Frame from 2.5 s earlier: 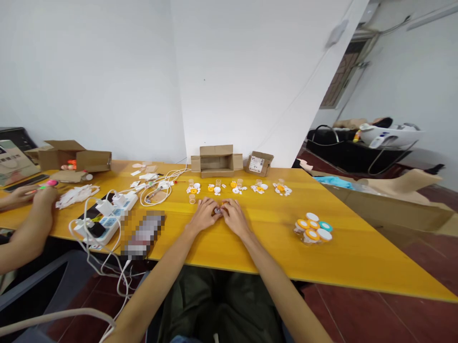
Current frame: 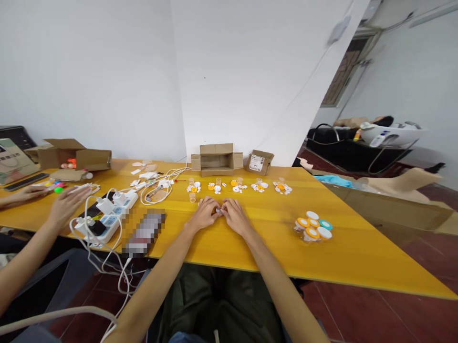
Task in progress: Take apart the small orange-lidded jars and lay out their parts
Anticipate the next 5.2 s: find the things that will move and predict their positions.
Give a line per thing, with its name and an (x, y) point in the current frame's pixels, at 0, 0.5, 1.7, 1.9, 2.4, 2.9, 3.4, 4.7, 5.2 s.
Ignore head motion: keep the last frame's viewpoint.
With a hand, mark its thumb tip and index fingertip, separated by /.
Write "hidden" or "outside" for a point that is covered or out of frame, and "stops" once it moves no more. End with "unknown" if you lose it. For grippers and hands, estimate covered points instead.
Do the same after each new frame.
left hand: (221, 213)/(220, 214) (221, 214)/(221, 213) (221, 214)/(221, 214) (221, 213)/(221, 214) (221, 212)/(221, 214) (220, 213)/(220, 216) (221, 210)/(220, 211) (204, 203)/(212, 203) (205, 205)/(213, 204)

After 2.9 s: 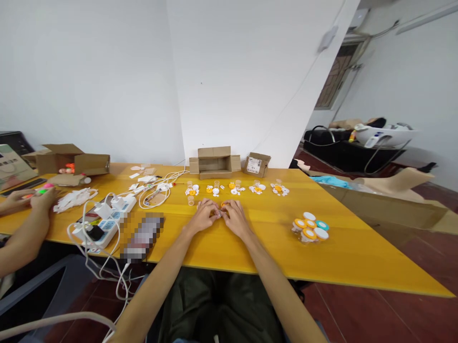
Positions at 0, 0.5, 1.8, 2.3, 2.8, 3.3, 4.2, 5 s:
left hand: (219, 215)/(218, 219) (219, 213)/(219, 214) (203, 206)/(210, 205) (203, 208)/(211, 207) (204, 207)/(211, 207) (205, 207)/(212, 208) (204, 206)/(211, 206) (215, 219)/(220, 212)

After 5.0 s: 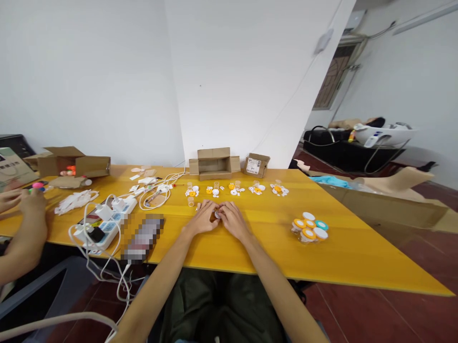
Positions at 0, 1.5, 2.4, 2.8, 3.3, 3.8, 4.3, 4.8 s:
white lid insert disc: (217, 214) (218, 208) (235, 204) (233, 205) hidden hidden hidden hidden
left hand: (215, 220)/(220, 213) (219, 212)/(220, 206) (218, 214)/(220, 217) (210, 200)/(212, 203) (207, 199)/(209, 201) (207, 199)/(208, 202) (217, 213)/(219, 217) (218, 211)/(220, 214)
right hand: (219, 213)/(216, 216) (217, 210)/(217, 212) (236, 204)/(232, 203) (229, 207)/(226, 208) (228, 210)/(219, 209) (231, 215)/(217, 208) (229, 215)/(214, 207) (222, 213)/(212, 206)

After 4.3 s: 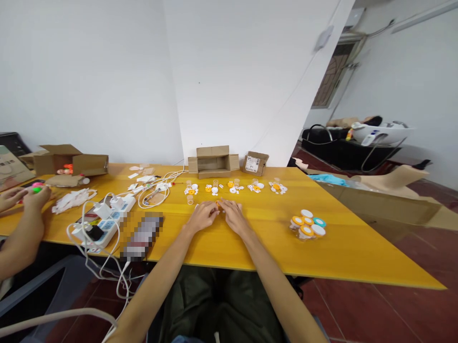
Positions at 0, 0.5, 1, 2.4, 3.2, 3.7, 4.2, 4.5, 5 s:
small white plastic piece: (224, 211) (224, 211) (224, 211) (224, 211) (224, 211) (212, 209) hidden hidden hidden
left hand: (216, 211)/(218, 215) (217, 209)/(219, 212) (216, 206)/(218, 209) (207, 201)/(211, 203) (196, 204)/(198, 195) (201, 205)/(201, 200) (201, 206)/(202, 204) (201, 205)/(202, 203) (201, 205)/(203, 198)
right hand: (227, 213)/(213, 205) (221, 211)/(211, 204) (215, 209)/(211, 206) (221, 211)/(216, 213) (221, 207)/(217, 207) (216, 211)/(212, 206) (218, 209)/(212, 206) (216, 211)/(211, 207) (215, 213)/(212, 207)

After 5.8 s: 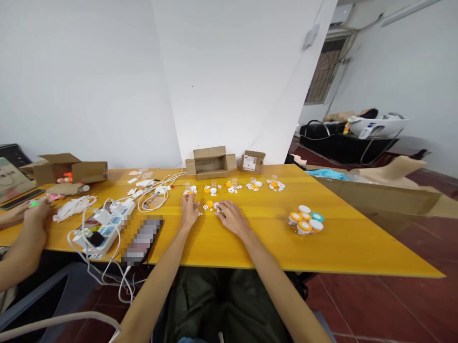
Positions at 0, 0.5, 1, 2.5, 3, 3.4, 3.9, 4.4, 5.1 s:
orange jar lid: (210, 204) (210, 204) (209, 204) (191, 214) hidden hidden hidden hidden hidden
left hand: (197, 205)/(197, 195) (201, 206)/(199, 196) (206, 208)/(210, 204) (190, 218)/(194, 215) (196, 217)/(201, 212) (211, 218)/(216, 215) (208, 218)/(217, 212) (209, 217)/(214, 217) (205, 208)/(210, 210)
right hand: (216, 213)/(214, 210) (217, 213)/(212, 210) (217, 212)/(211, 209) (220, 211)/(211, 206) (217, 213)/(208, 208) (227, 213)/(218, 210) (226, 215)/(217, 214) (222, 215)/(213, 215) (218, 215)/(212, 217)

